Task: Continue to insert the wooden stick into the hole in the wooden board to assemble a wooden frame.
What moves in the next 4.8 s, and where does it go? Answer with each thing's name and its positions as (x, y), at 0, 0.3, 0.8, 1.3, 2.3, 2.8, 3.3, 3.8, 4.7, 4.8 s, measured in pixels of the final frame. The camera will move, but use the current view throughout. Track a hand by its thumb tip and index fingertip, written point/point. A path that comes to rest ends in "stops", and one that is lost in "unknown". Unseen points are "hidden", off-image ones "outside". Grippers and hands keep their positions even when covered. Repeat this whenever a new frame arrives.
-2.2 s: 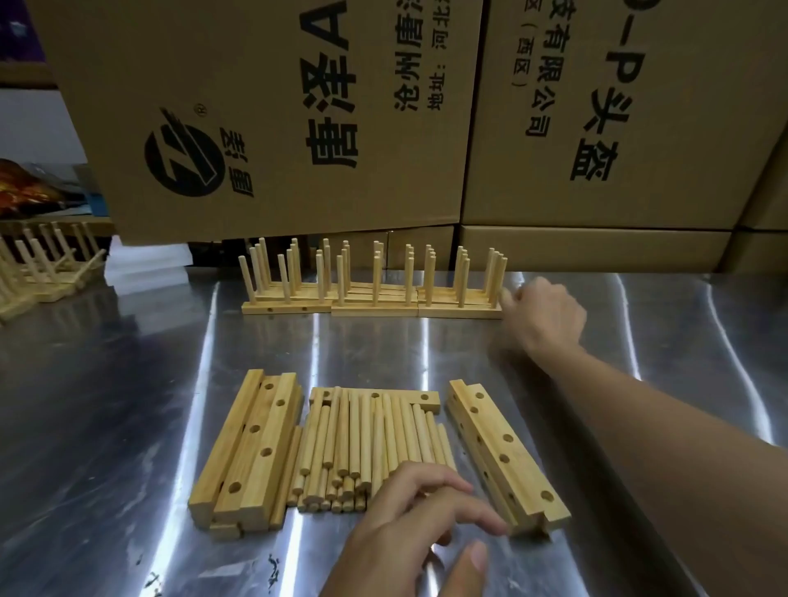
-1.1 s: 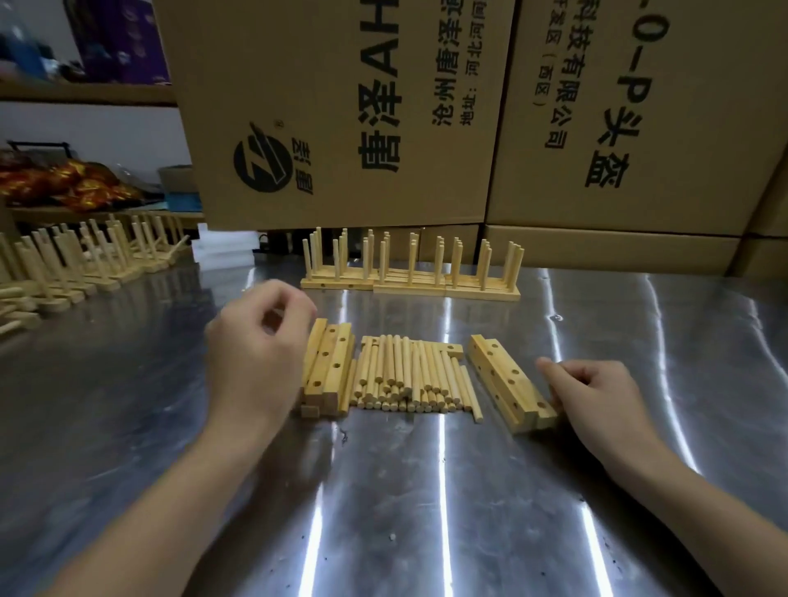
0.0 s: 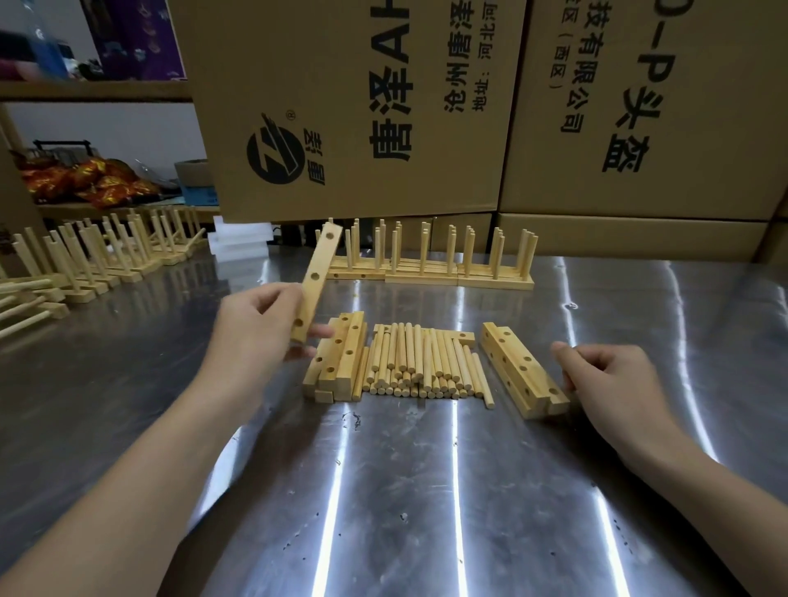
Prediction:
wooden board with holes: (316, 281) (433, 324) (456, 335) (447, 413) (453, 424) (426, 390) (424, 400) (429, 408) (439, 404) (444, 400)
round wooden stick: (483, 379) (483, 379) (483, 379) (483, 379) (495, 373) (498, 314) (484, 323) (493, 336) (498, 332) (491, 317)
left hand: (293, 288)/(313, 294) (396, 318)/(422, 336) (418, 357)/(414, 319) (413, 424)/(402, 400) (418, 425)/(403, 404) (414, 331)/(433, 321) (422, 340)/(432, 321) (434, 349)/(438, 323) (438, 348)/(435, 320) (434, 338)/(431, 319)
right hand: (557, 341)/(576, 391) (512, 346)/(521, 288) (524, 359)/(523, 320) (504, 424)/(501, 413) (490, 393)/(497, 393) (554, 318)/(548, 304) (539, 330)/(534, 313) (546, 319)/(539, 369) (560, 288)/(578, 381) (579, 287)/(557, 376)

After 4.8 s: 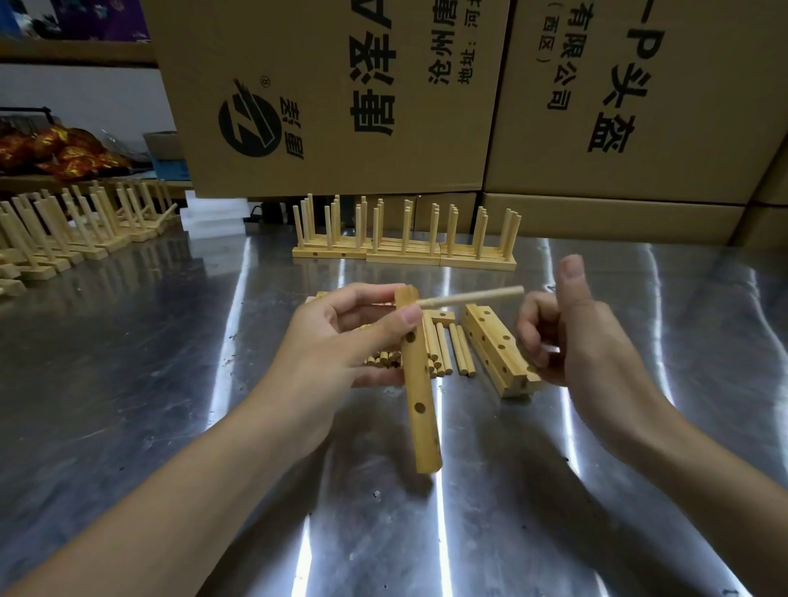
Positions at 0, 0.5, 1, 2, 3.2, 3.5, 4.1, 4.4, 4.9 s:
wooden board with holes: (417, 379) (383, 333) (382, 336) (400, 348) (403, 349) (404, 350) (399, 337) (387, 328) (386, 328)
round wooden stick: (470, 297) (396, 240) (394, 243) (401, 255) (437, 273) (438, 275) (404, 246) (380, 237) (381, 237)
round wooden stick: (467, 350) (469, 359) (471, 349) (454, 323) (456, 338) (457, 336) (441, 298) (419, 280) (421, 281)
round wooden stick: (458, 348) (458, 348) (458, 348) (458, 348) (458, 348) (458, 348) (458, 348) (458, 348) (476, 366)
left hand: (408, 316)/(407, 297) (357, 277)/(365, 274) (355, 278)/(365, 276) (370, 294)/(374, 283) (384, 303)/(378, 273) (385, 304)/(378, 277) (367, 290)/(364, 277) (349, 284)/(353, 276) (349, 282)/(352, 275)
right hand: (556, 263)/(533, 355) (468, 388)/(470, 373) (481, 363)/(497, 376) (497, 334)/(502, 320) (494, 324)/(498, 348) (497, 324)/(496, 350) (508, 319)/(492, 335) (470, 383)/(471, 371) (461, 399)/(478, 395)

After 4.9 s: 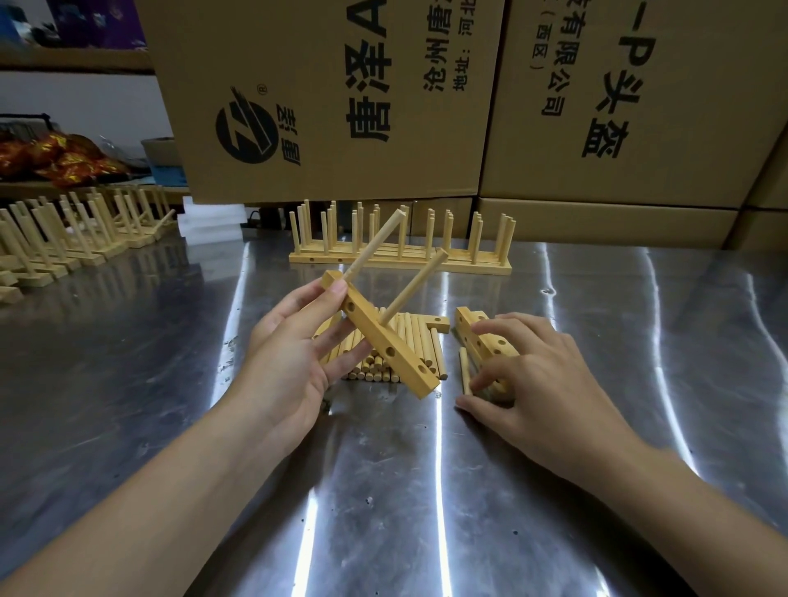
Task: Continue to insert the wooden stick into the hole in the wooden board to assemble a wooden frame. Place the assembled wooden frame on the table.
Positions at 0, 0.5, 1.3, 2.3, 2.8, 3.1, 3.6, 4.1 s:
wooden board with holes: (379, 334) (375, 331) (368, 329) (379, 332) (388, 333) (391, 322) (424, 244) (339, 274)
round wooden stick: (374, 244) (368, 243) (364, 245) (400, 257) (406, 255) (363, 243) (376, 179) (303, 242)
round wooden stick: (414, 287) (408, 284) (403, 285) (429, 311) (440, 309) (416, 270) (430, 190) (334, 244)
round wooden stick: (465, 372) (486, 330) (468, 359) (455, 376) (471, 367) (470, 298) (490, 196) (367, 243)
left hand: (342, 289)/(346, 281) (338, 286)/(342, 281) (331, 284)/(332, 278) (353, 291)/(345, 266) (361, 295)/(351, 268) (346, 295)/(348, 275) (411, 345)/(415, 329) (473, 393)/(470, 401)
right hand: (454, 404)/(472, 400) (502, 336)/(505, 327) (485, 337)/(489, 309) (449, 383)/(441, 367) (446, 373)/(459, 354) (447, 372)/(451, 346) (476, 261)/(479, 249) (368, 276)/(374, 272)

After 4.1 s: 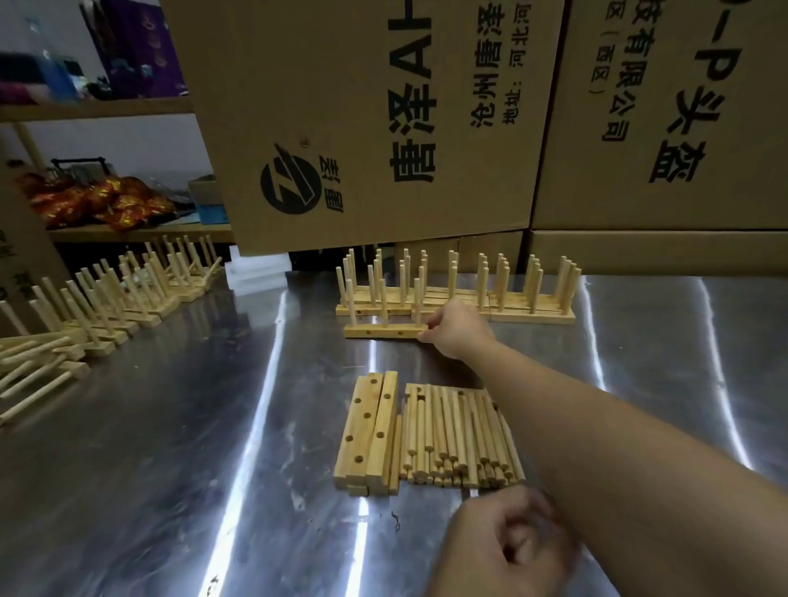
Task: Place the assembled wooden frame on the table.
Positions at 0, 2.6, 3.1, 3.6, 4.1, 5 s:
wooden board with holes: (388, 331) (367, 312) stops
round wooden stick: (351, 303) (335, 286) stops
round wooden stick: (383, 303) (364, 287) stops
round wooden stick: (417, 303) (396, 289) stops
pale wooden board with holes: (350, 428) (350, 428) (350, 428) (342, 421) (314, 386) (478, 482)

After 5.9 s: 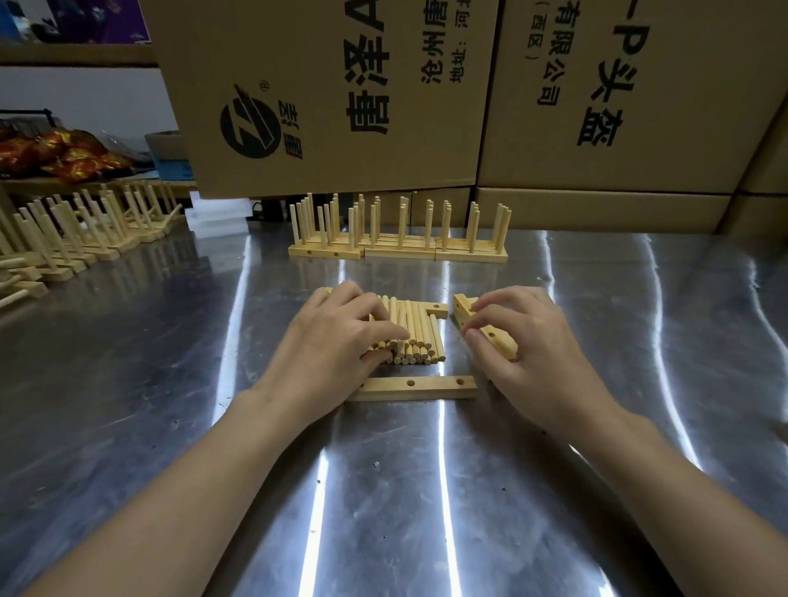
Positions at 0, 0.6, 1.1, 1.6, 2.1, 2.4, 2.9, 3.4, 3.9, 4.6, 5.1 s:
pale wooden board with holes: (410, 388) (410, 388) (410, 388) (407, 387) (413, 359) (401, 358) (392, 362) (374, 325) (363, 319) (365, 320) (374, 327)
round wooden stick: (379, 330) (416, 287) (424, 295) (469, 302) (452, 284) (451, 282) (448, 291) (391, 236) (374, 230) (364, 235) (391, 245)
round wooden stick: hidden hidden hidden hidden hidden hidden hidden (438, 335) (445, 351) (439, 290) (427, 313)
left hand: (389, 356)/(407, 330) (366, 281)/(382, 275) (381, 290)/(398, 284) (377, 401)/(365, 382) (389, 306)/(405, 291) (387, 305)/(406, 293) (390, 308)/(401, 291) (354, 274)/(369, 273) (340, 270)/(357, 270) (340, 278)/(357, 278) (352, 280)/(360, 272)
right hand: (473, 332)/(465, 333) (453, 331)/(453, 305) (461, 313)/(465, 295) (490, 290)/(488, 276) (482, 285)/(487, 266) (481, 290)/(484, 270) (477, 287)/(478, 294) (480, 304)/(467, 305) (437, 373)/(455, 366) (477, 303)/(482, 291) (469, 317)/(464, 300)

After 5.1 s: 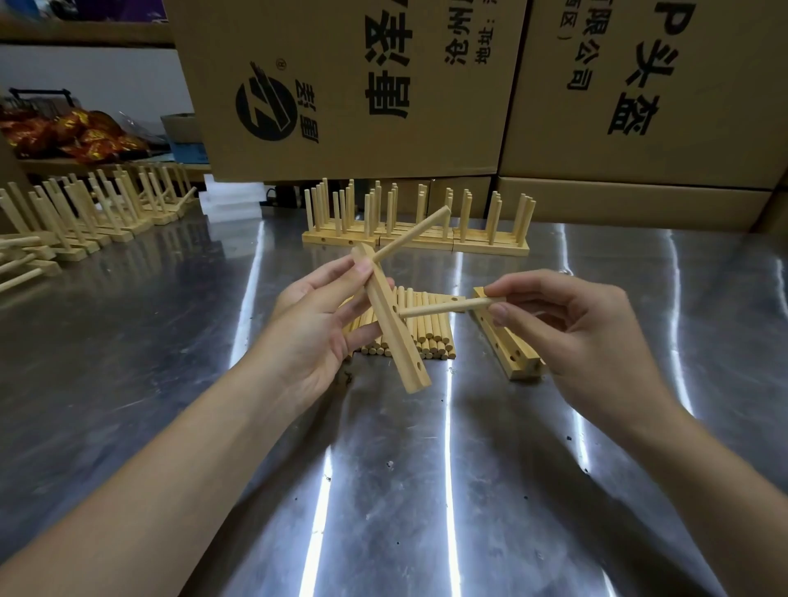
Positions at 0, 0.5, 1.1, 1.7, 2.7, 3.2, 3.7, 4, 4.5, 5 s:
pale wooden board with holes: (390, 319) (396, 330) (395, 330) (409, 335) (410, 340) (411, 347) (409, 343) (408, 352) (406, 342) (400, 346)
round wooden stick: (411, 233) (432, 253) (436, 256) (465, 266) (474, 283) (480, 292) (479, 296) (477, 308) (480, 298) (474, 302)
round wooden stick: (449, 306) (451, 313) (450, 318) (466, 325) (465, 345) (465, 349) (462, 354) (458, 362) (458, 355) (452, 357)
left hand: (369, 268)/(377, 260) (381, 281)/(381, 266) (384, 280)/(383, 262) (401, 278)/(411, 279) (401, 287)/(420, 330) (408, 287)/(437, 339) (411, 283)/(425, 338) (412, 288)/(423, 350) (414, 280)/(417, 338) (411, 282)/(420, 341)
right hand: (494, 311)/(489, 293) (494, 312)/(485, 298) (498, 311)/(483, 310) (464, 324)/(467, 337) (440, 331)/(451, 375) (444, 340)/(447, 361) (428, 347)/(437, 384) (428, 345)/(446, 394) (430, 332)/(430, 381) (422, 356)/(429, 386)

